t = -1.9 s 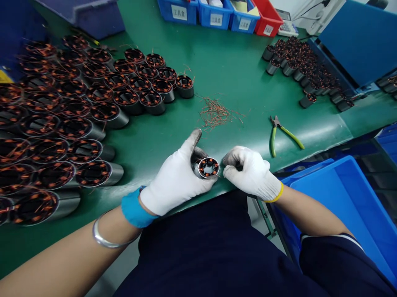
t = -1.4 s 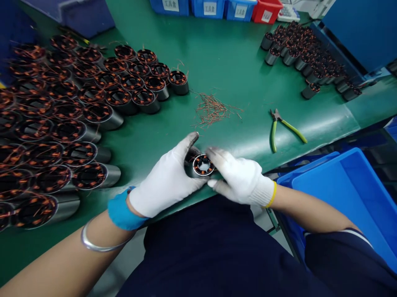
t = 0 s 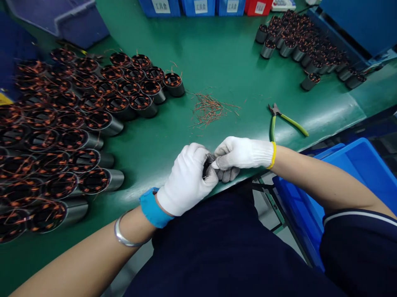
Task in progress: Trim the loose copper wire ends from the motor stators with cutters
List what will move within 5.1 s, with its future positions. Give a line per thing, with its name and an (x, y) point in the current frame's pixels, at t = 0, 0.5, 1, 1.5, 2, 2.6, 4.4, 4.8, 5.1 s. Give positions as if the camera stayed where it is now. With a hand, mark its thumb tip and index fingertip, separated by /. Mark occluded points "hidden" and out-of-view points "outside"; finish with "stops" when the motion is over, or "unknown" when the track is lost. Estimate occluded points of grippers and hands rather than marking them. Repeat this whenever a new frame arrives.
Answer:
green-handled wire cutters: (282, 120) (282, 120) (282, 120) (282, 120) (282, 120) (282, 120) hidden (223, 174) (221, 170)
copper-wound motor stator: (208, 165) (208, 168) (211, 175) (210, 181) (206, 185) (187, 159) (189, 151) stops
right hand: (212, 173)/(217, 173) (221, 171)/(222, 170) (225, 172)/(227, 174) (224, 172)/(226, 173) (219, 174)/(224, 177) (235, 178)/(227, 171) unknown

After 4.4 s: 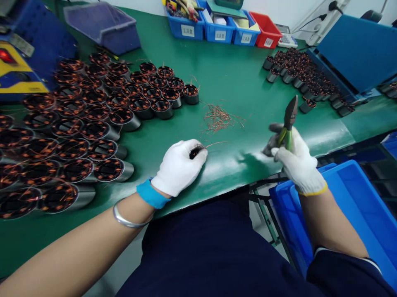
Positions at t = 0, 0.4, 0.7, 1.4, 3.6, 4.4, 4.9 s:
green-handled wire cutters: hidden (229, 175) (227, 172) (266, 154) stops
copper-wound motor stator: (197, 153) (197, 153) (197, 153) (204, 162) (214, 174) (211, 168) (211, 169)
left hand: (206, 151)/(204, 155) (205, 151)/(205, 152) (205, 152)/(206, 152) (206, 168)/(206, 153) (162, 129)/(167, 154) (208, 151)/(205, 155) (202, 145)/(198, 149)

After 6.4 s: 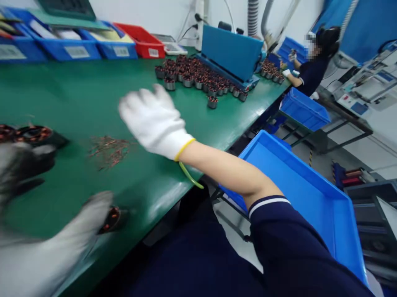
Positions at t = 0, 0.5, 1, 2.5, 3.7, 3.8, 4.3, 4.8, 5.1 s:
green-handled wire cutters: (188, 174) (188, 174) (188, 174) (122, 182) (111, 176) (112, 175) (183, 155) (188, 154) (188, 154)
copper-wound motor stator: (112, 219) (112, 219) (112, 219) (102, 219) (102, 220) (102, 219) (97, 220) (120, 184) (208, 103)
right hand: (137, 119)/(143, 108) (71, 106)/(115, 116) unknown

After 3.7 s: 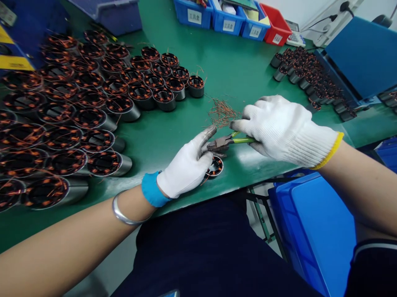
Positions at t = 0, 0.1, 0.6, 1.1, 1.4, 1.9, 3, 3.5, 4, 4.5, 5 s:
green-handled wire cutters: (233, 139) (233, 139) (268, 148) (272, 149) stops
copper-wound motor stator: (213, 167) (214, 167) (212, 166) (232, 149) (321, 112) (320, 119) stops
copper-wound motor stator: (164, 99) (164, 99) (164, 99) (164, 99) (169, 100) (184, 124) (214, 168) stops
left hand: (216, 156)/(216, 128) (216, 155)/(216, 128) (198, 141)/(189, 110) unknown
right hand: (242, 142)/(239, 131) (243, 140)/(240, 130) (263, 157)/(270, 138) (231, 156)/(232, 147) (309, 106)/(311, 110) (230, 180)/(228, 155) (217, 174)/(215, 150) (239, 152)/(239, 154) (221, 160)/(219, 160) (235, 171)/(230, 169) (246, 170)/(242, 170)

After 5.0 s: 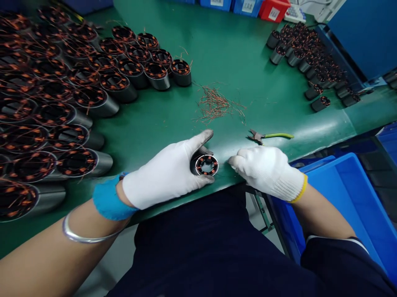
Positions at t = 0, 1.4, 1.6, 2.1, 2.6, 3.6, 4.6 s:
copper-wound motor stator: (205, 164) (212, 171) (213, 170) (211, 164) (215, 164) (217, 169) (203, 167)
left hand: (211, 175)/(210, 130) (210, 167)/(216, 168) (212, 168)/(215, 167) (204, 152)/(205, 138) (217, 172)/(210, 147) (212, 191)/(208, 188) (214, 172)/(216, 150)
right hand: (241, 164)/(238, 164) (233, 171)/(227, 139) (216, 173)/(220, 174) (223, 168)/(224, 174) (227, 171)/(229, 172) (232, 167)/(231, 170) (224, 164)/(221, 168)

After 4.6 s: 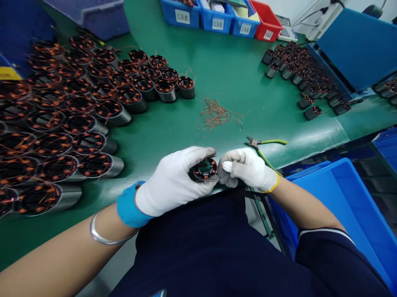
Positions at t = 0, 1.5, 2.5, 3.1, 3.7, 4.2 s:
green-handled wire cutters: (261, 147) (261, 147) (232, 168) (226, 165) (267, 148) (267, 148)
copper-wound motor stator: (203, 169) (186, 150) (188, 150) (189, 151) (201, 162) (215, 159)
left hand: (213, 175)/(215, 155) (197, 151)/(196, 152) (200, 149)/(199, 150) (201, 151)/(200, 150) (208, 168)/(208, 150) (212, 171)/(192, 176)
right hand: (222, 167)/(220, 171) (273, 169)/(274, 131) (236, 182)/(214, 162) (221, 177)/(210, 165) (235, 161)/(243, 130) (217, 163)/(213, 142)

